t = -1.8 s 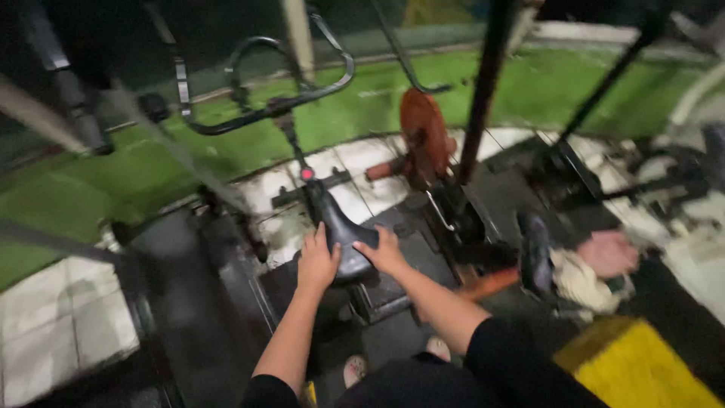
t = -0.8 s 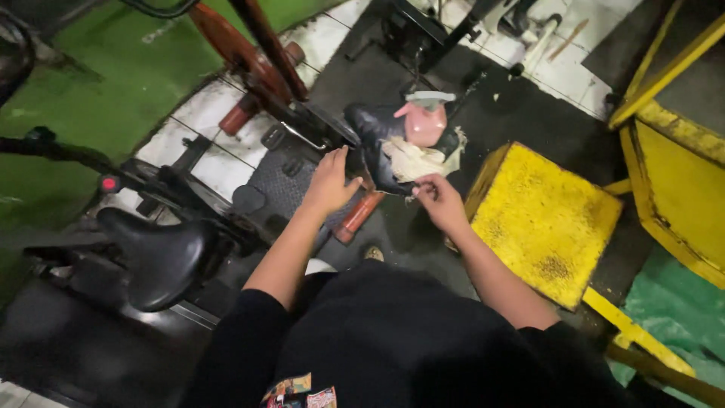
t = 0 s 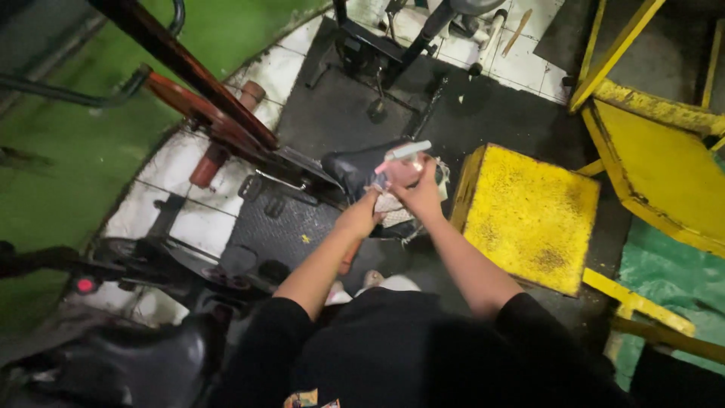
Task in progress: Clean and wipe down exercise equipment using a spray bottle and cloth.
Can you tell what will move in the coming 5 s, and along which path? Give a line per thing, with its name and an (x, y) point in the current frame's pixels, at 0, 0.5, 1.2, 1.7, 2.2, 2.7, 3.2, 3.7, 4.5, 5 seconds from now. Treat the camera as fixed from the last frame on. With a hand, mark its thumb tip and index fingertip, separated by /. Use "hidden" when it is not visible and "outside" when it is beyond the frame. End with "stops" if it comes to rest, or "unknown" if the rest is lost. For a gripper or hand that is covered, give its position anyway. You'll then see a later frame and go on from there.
pink spray bottle: (404, 168) (392, 173) (287, 204) (157, 290) (182, 256) (373, 72) (483, 5) outside outside outside
cream waffle-weave cloth: (391, 204) (377, 206) (230, 239) (150, 333) (138, 293) (299, 121) outside outside outside outside
left hand: (385, 216)/(380, 185) (369, 197)/(366, 187) (226, 268)/(197, 266) (174, 349)/(127, 360) (165, 304)/(131, 310) (298, 119)/(279, 103) outside (436, 44)/(432, 11) (448, 35)/outside (432, 61)/outside
right hand: (385, 184)/(418, 154) (386, 188)/(406, 158) (284, 239)/(278, 198) (155, 335)/(143, 286) (177, 295)/(175, 249) (365, 91)/(390, 60) (464, 9)/outside outside outside (444, 58)/(480, 52)

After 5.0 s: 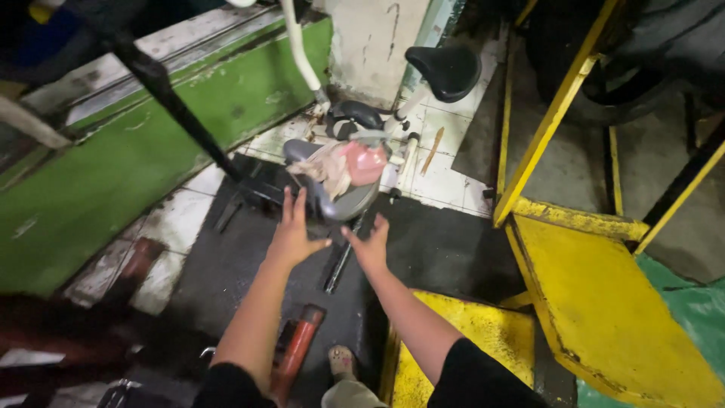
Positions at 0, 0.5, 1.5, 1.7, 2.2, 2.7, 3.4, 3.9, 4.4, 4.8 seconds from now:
left hand: (329, 246)/(298, 187) (267, 353)/(217, 305) (245, 402)/(180, 407) (232, 394)/outside (219, 393)/outside (211, 390)/outside outside outside (196, 377)/(186, 361) (273, 387)/(275, 352)
right hand: (345, 229)/(380, 213) (310, 319)/(337, 291) outside/(269, 353) (242, 391)/(274, 370) (245, 381)/(278, 367) (253, 378)/(287, 366) (251, 378)/(274, 352) (242, 399)/(265, 369) (241, 407)/(263, 380) (291, 340)/(301, 330)

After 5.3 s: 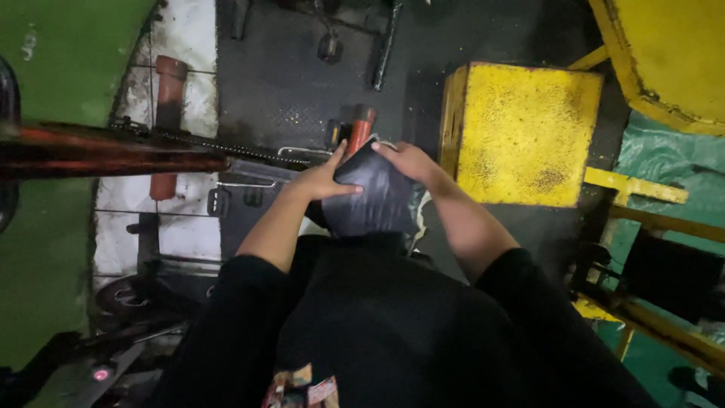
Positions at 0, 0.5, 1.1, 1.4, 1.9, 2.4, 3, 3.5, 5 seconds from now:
left hand: (360, 193)/(342, 137) (360, 190)/(347, 144) (355, 186)/(337, 145) (257, 135)/(238, 107) (30, 180)/outside (57, 153)/outside (77, 148)/outside (72, 146)/outside (95, 224)/(81, 217)
right hand: (376, 146)/(388, 153) (370, 138)/(385, 149) (369, 139)/(385, 142) (326, 146)/(326, 124) (49, 175)/outside outside outside outside (248, 165)/(241, 158)

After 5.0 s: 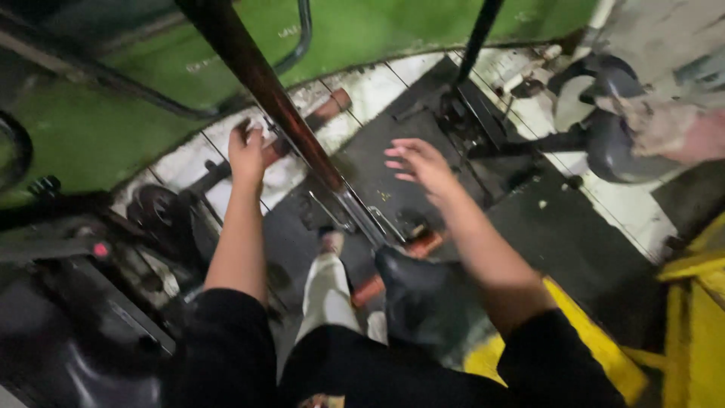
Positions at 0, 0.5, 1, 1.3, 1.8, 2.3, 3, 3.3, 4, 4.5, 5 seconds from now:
left hand: (258, 128)/(248, 119) (224, 167)/(237, 157) (233, 150)/(241, 136) (231, 137)/(242, 125) (236, 143)/(245, 130) (236, 158)/(249, 145) (347, 195)/(336, 192) (379, 234)/(367, 195) (379, 236)/(370, 196) (365, 263)/(353, 238) (399, 221)/(397, 208)
right hand: (403, 149)/(395, 143) (321, 83)/(318, 94) (312, 78)/(309, 81) (308, 75)/(313, 80) (309, 90)/(310, 90) (338, 101)/(343, 97) (391, 266)/(400, 231) (386, 250)/(392, 203) (392, 250)/(399, 206) (400, 240)/(418, 203) (407, 232)/(414, 201)

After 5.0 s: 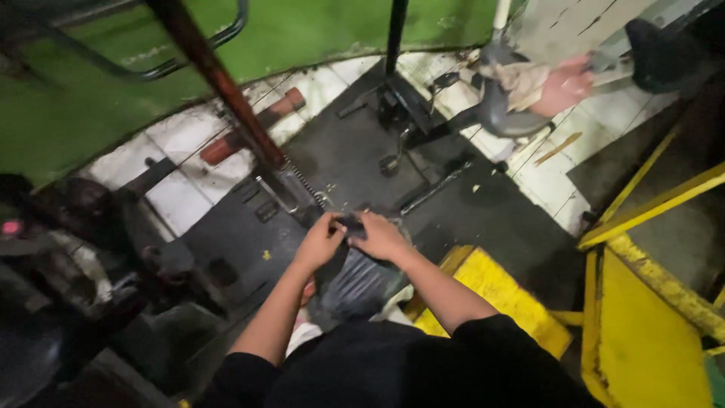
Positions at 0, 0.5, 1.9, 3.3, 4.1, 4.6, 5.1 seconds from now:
cream waffle-weave cloth: (520, 83) (520, 83) (376, 166) (341, 205) (318, 208) (348, 180) (365, 186)
left hand: (344, 230)/(341, 217) (365, 211)/(360, 197) (352, 154)/(359, 154) (334, 198)/(329, 192) (280, 182)/(286, 175) (280, 170)/(282, 157) (303, 166)/(295, 138)
right hand: (352, 241)/(358, 210) (476, 139)/(497, 122) (414, 151)/(414, 150) (344, 206)/(352, 187) (362, 213)/(365, 192) (404, 175)/(414, 170) (428, 164)/(436, 159)

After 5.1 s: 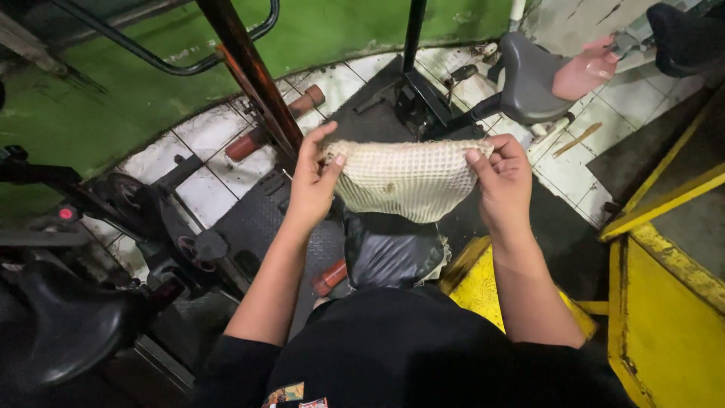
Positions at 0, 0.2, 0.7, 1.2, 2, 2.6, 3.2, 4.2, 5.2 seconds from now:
pink spray bottle: (587, 69) (587, 69) (587, 69) (587, 69) (587, 69) (587, 69) (587, 69) (587, 69) (567, 63)
cream waffle-weave cloth: (404, 178) (411, 175) (410, 173) (409, 147) (398, 219) (391, 203) (390, 207) (399, 236) (394, 219)
left hand: (344, 158)/(336, 131) (348, 163)/(352, 141) (345, 157)/(340, 154) (350, 130)/(339, 120) (370, 245)/(374, 237) (365, 207)/(351, 178) (400, 227)/(390, 192) (384, 263)/(386, 257) (381, 249)/(381, 201)
right hand: (472, 153)/(481, 148) (478, 149)/(487, 135) (474, 150)/(472, 137) (482, 132)/(493, 120) (442, 242)/(438, 237) (418, 207)/(442, 190) (421, 213)/(431, 209) (443, 260)/(437, 253) (575, 63)/(609, 53)

